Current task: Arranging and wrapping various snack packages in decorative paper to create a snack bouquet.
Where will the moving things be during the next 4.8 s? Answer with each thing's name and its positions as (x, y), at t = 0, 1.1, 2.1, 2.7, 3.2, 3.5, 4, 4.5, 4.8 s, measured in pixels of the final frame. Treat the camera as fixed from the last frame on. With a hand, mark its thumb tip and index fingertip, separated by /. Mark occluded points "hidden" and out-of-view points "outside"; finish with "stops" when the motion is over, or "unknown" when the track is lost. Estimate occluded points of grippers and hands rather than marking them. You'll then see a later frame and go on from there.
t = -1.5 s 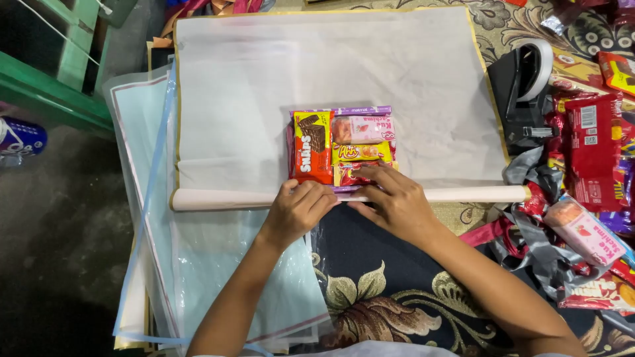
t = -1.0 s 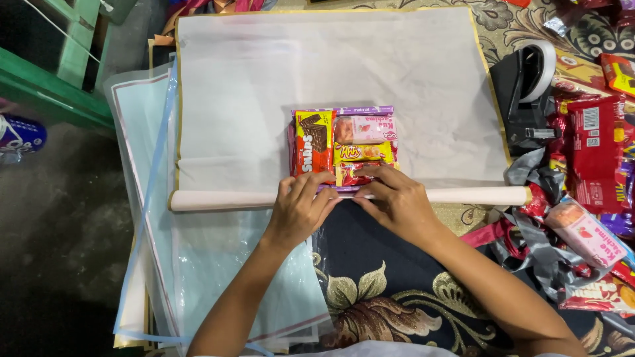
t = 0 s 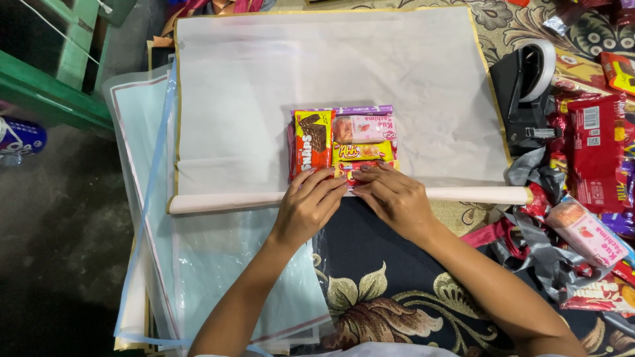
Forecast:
bundle of snack packages: (343, 150) (351, 148) (357, 145) (356, 146) (354, 147) (350, 146) (343, 147) stops
piece of clear tape: hidden hidden hidden hidden (556, 141) (469, 143) (349, 192) stops
left hand: (343, 191)/(345, 188) (347, 192)/(344, 191) (345, 193)/(343, 192) (345, 194)/(342, 191) (343, 194)/(341, 191) (340, 193)/(341, 194) (339, 189)/(342, 184) (339, 190)/(343, 172) (341, 190)/(346, 176)
right hand: (353, 189)/(359, 190) (465, 133)/(467, 130) (557, 109)/(556, 122) (546, 152)/(562, 172) (562, 144)/(583, 175) (477, 152)/(466, 147) (354, 197)/(352, 183) (349, 193)/(363, 171) (349, 193)/(362, 175)

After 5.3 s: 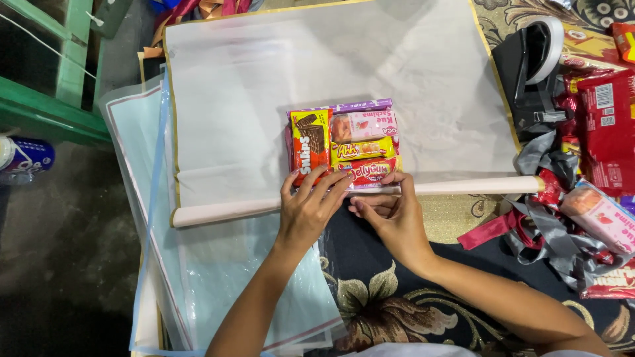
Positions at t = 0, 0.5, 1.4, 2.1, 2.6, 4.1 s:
left hand: (346, 190)/(350, 179) (346, 190)/(351, 179) (346, 192)/(351, 179) (310, 179)/(310, 168) (342, 198)/(343, 191) (257, 175)/(239, 161)
right hand: (359, 203)/(380, 183) (356, 207)/(356, 204) (357, 220)/(353, 205) (366, 196)/(363, 175) (375, 188)/(366, 182) (383, 202)/(365, 175)

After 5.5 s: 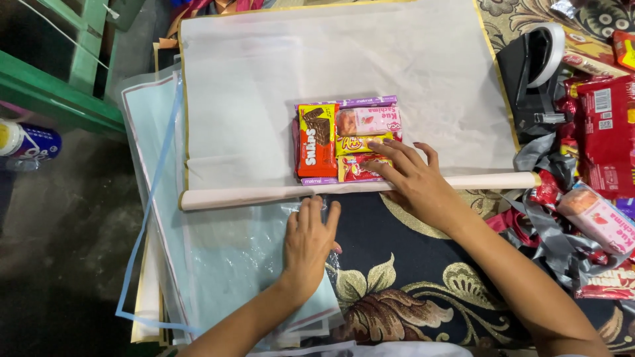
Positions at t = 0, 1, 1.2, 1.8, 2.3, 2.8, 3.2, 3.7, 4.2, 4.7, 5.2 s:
white gold-edged wrapping paper: (345, 101) (343, 100) (346, 109) (344, 125) (344, 118) (353, 111) (375, 138) (359, 134) (358, 149) (363, 183) (353, 174)
bundle of snack packages: (348, 141) (348, 142) (349, 141) (347, 143) (348, 132) (343, 99) (368, 117) (360, 108) (355, 118) (345, 112) (345, 112)
left hand: (339, 251)/(336, 204) (343, 201)/(352, 194) (333, 183)/(344, 182) (332, 179)/(339, 181) (332, 201)/(330, 195) (292, 163)/(295, 129) (331, 96)/(319, 94) (366, 61)/(361, 64) (368, 104)/(364, 80) (333, 214)/(292, 164) (322, 203)/(278, 158)
right hand: (386, 193)/(368, 166) (352, 87)/(349, 52) (361, 87)/(347, 64) (353, 102)/(361, 101) (352, 78)/(380, 83) (391, 60)/(410, 85) (416, 147)/(410, 133) (348, 177)/(346, 163) (357, 252)/(357, 186) (436, 185)/(447, 154) (415, 167)/(423, 137)

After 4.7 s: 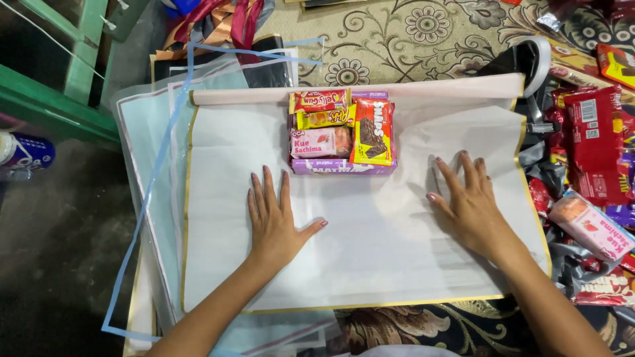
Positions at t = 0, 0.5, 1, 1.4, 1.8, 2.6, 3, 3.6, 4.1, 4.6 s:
white gold-edged wrapping paper: (355, 193) (346, 185) stops
left hand: (326, 224)/(286, 174) (315, 213)/(272, 169) (315, 219)/(273, 171) (312, 221)/(275, 175) (260, 137)/(246, 127) (256, 134)/(235, 115) (254, 146)/(239, 122) (369, 305)/(364, 240) (368, 276)/(370, 232) (365, 277)/(369, 231)
right hand: (428, 194)/(438, 163) (407, 177)/(415, 147) (428, 193)/(444, 159) (461, 202)/(472, 174) (397, 127)/(408, 103) (412, 127)/(450, 103) (409, 144)/(429, 113) (358, 266)/(357, 236) (378, 273)/(373, 230) (515, 250)/(514, 245)

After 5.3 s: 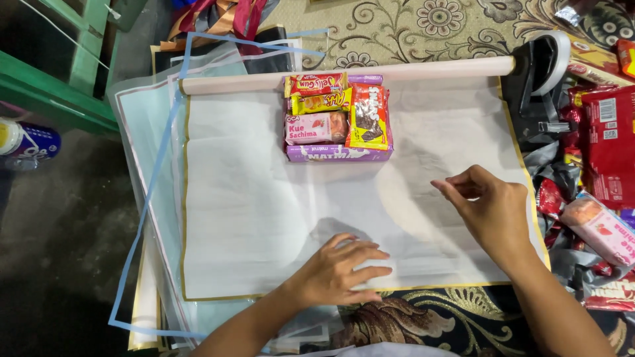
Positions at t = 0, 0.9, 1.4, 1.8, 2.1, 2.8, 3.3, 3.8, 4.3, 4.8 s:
white gold-edged wrapping paper: (354, 177) (352, 169) (355, 163) (355, 163) (353, 164) (353, 164) (355, 162) (352, 159) (352, 154) (349, 151)
left hand: (383, 298)/(387, 272) (372, 270)/(348, 259) (343, 254)/(335, 233) (324, 223)/(312, 226) (322, 223)/(312, 224) (326, 231)/(326, 232) (332, 242)/(328, 227) (322, 233)/(320, 216) (320, 229)/(293, 218) (315, 211)/(289, 216)
right hand: (436, 187)/(453, 189) (398, 227)/(416, 233) (390, 234)/(405, 236) (397, 218)/(414, 219) (401, 214)/(421, 215) (400, 212)/(404, 212) (398, 256)/(400, 224) (406, 232)/(408, 219) (412, 233)/(428, 220) (443, 224)/(457, 213)

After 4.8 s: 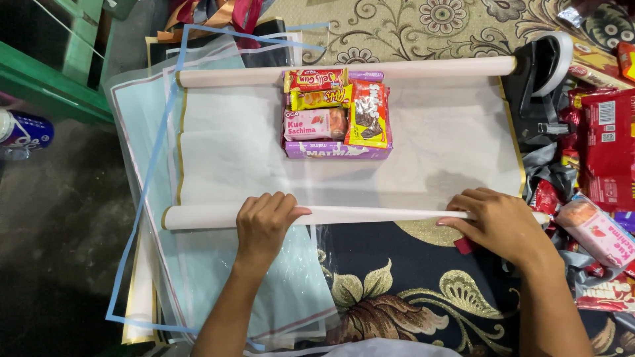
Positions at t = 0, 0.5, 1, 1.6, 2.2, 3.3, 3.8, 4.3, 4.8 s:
left hand: (313, 209)/(286, 213) (300, 197)/(285, 203) (304, 204)/(297, 206) (297, 200)/(292, 206) (323, 219)/(325, 210) (319, 213)/(301, 214) (314, 210)/(293, 215) (307, 204)/(295, 209) (302, 199)/(288, 182)
right hand: (441, 224)/(454, 213) (443, 212)/(458, 215) (422, 219)/(408, 211) (405, 224)/(405, 214) (404, 223)/(405, 213) (399, 223)/(409, 211) (399, 221)/(412, 218) (405, 215)/(417, 213) (402, 236)/(409, 223)

